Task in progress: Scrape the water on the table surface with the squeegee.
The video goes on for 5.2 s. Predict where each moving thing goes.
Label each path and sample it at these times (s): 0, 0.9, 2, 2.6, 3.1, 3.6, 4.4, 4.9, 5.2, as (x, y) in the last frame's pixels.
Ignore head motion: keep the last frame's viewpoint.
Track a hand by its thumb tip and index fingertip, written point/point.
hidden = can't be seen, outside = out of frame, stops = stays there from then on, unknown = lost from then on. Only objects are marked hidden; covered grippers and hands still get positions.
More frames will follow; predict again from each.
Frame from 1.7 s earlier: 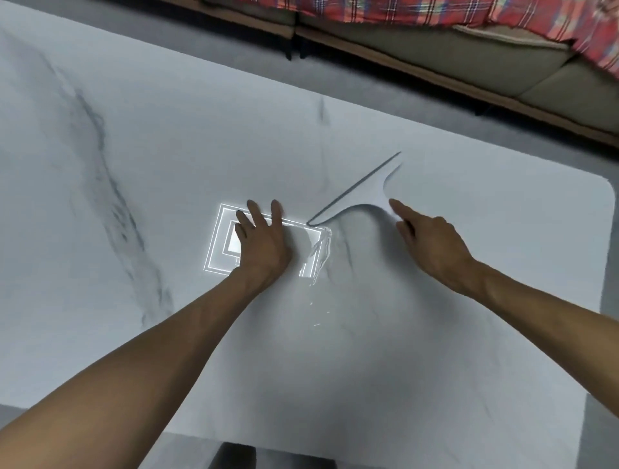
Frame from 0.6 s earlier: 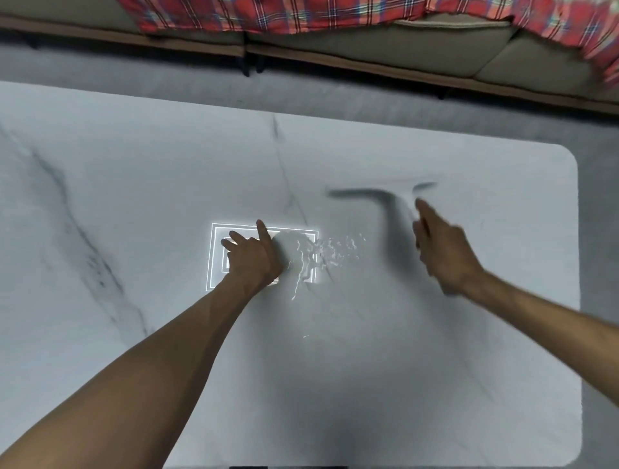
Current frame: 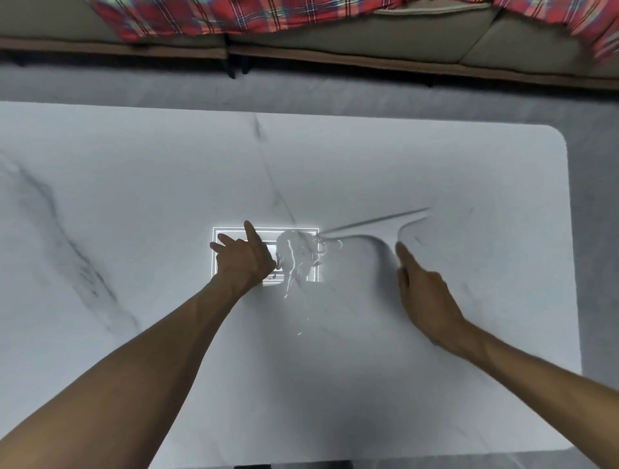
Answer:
white squeegee: (389, 234) (334, 243) (296, 231) (388, 326) (222, 445) (362, 381) outside (425, 447) (390, 463)
left hand: (276, 255)/(241, 227) (242, 293)/(235, 317) (253, 342)/(220, 317) (229, 393)/(228, 369) (168, 467)/(174, 451) (253, 458)/(247, 427) outside/(239, 448) outside/(312, 441) outside/(337, 444)
right hand: (401, 273)/(401, 242) (363, 280)/(353, 253) (322, 255)/(311, 231) (437, 339)/(412, 315) (252, 434)/(235, 416) (403, 396)/(385, 371) outside/(323, 449) (463, 458)/(435, 430) (421, 455)/(398, 439)

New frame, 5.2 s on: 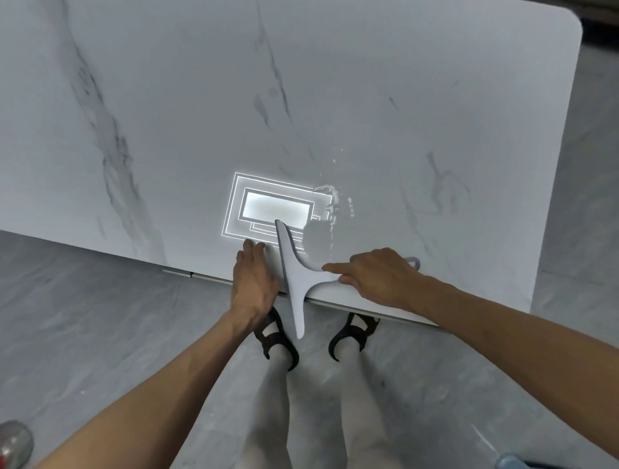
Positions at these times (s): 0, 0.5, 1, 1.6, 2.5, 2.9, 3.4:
white squeegee: (309, 278) (442, 239) (296, 283) (426, 184) (321, 166) (445, 117) outside
left hand: (264, 276)/(265, 254) (301, 262)/(298, 242) (246, 254)/(236, 239) (285, 244)/(277, 228) (233, 181)/(227, 176) (295, 151)/(294, 147) (341, 153)/(304, 103)
right hand: (339, 274)/(322, 264) (482, 235)/(460, 225) (320, 275)/(306, 267) (463, 183)/(446, 179) (362, 156)/(350, 154) (482, 107)/(471, 108) outside

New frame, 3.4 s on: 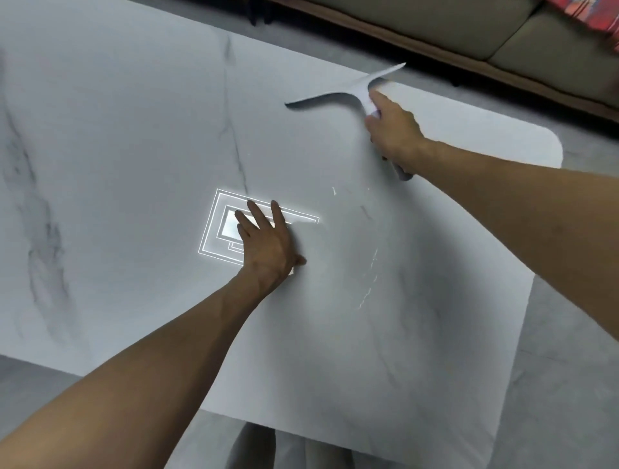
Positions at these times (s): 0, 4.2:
white squeegee: (361, 92) (494, 260)
left hand: (306, 260)/(268, 203) (346, 261)/(343, 232)
right hand: (377, 113)/(367, 90) (495, 301)/(499, 267)

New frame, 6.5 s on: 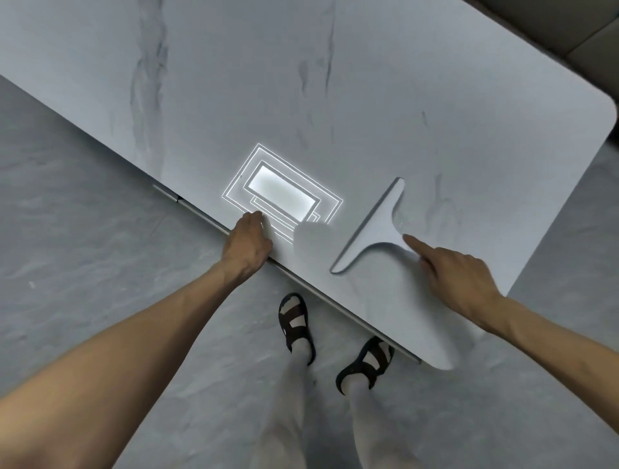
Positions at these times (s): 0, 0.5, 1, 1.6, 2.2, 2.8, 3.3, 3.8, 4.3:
white squeegee: (386, 231) (282, 235) (416, 274) (403, 315) (494, 308) (493, 294) (407, 218) (500, 237) (510, 217)
left hand: (261, 240)/(262, 221) (252, 234)/(248, 218) (321, 261)/(321, 242) (340, 268)/(338, 245) (371, 279)/(367, 255) (364, 270)/(362, 247) (336, 240)/(334, 220) (373, 254)/(367, 232) (373, 252)/(371, 242)
right hand: (430, 257)/(413, 232) (309, 240)/(298, 225) (458, 288)/(441, 272) (437, 308)/(413, 297) (523, 295)/(495, 288) (520, 274)/(495, 271) (438, 225)/(422, 216) (542, 250)/(526, 235) (518, 246)/(520, 223)

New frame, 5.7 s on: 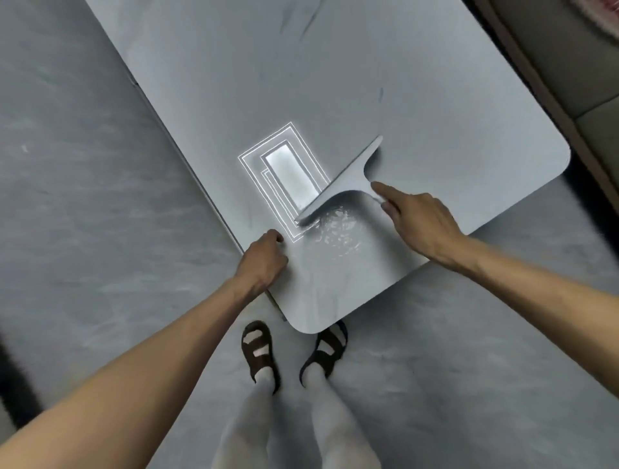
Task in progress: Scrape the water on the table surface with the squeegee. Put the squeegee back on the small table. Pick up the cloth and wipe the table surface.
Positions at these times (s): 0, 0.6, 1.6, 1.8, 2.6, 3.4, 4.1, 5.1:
white squeegee: (358, 183) (367, 198) outside outside outside outside outside hidden
left hand: (275, 255)/(278, 238) (283, 319)/(288, 301) outside outside outside outside outside outside
right hand: (387, 199)/(376, 180) (389, 228)/(378, 217) outside outside outside outside outside outside

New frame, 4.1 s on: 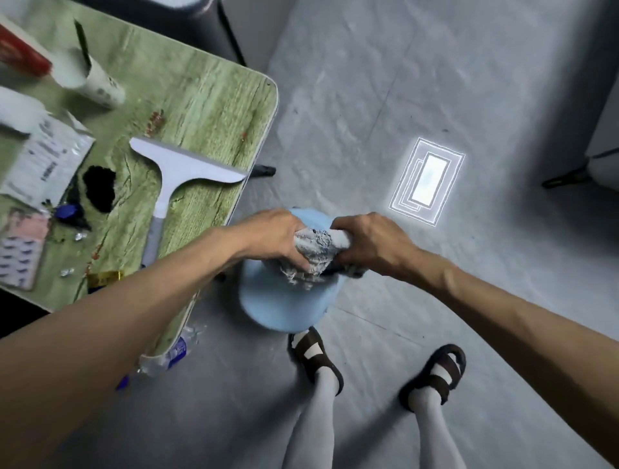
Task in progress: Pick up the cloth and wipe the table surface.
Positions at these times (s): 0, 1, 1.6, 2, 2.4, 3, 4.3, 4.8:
gray cloth with purple marks: (317, 253) outside outside outside outside outside outside outside

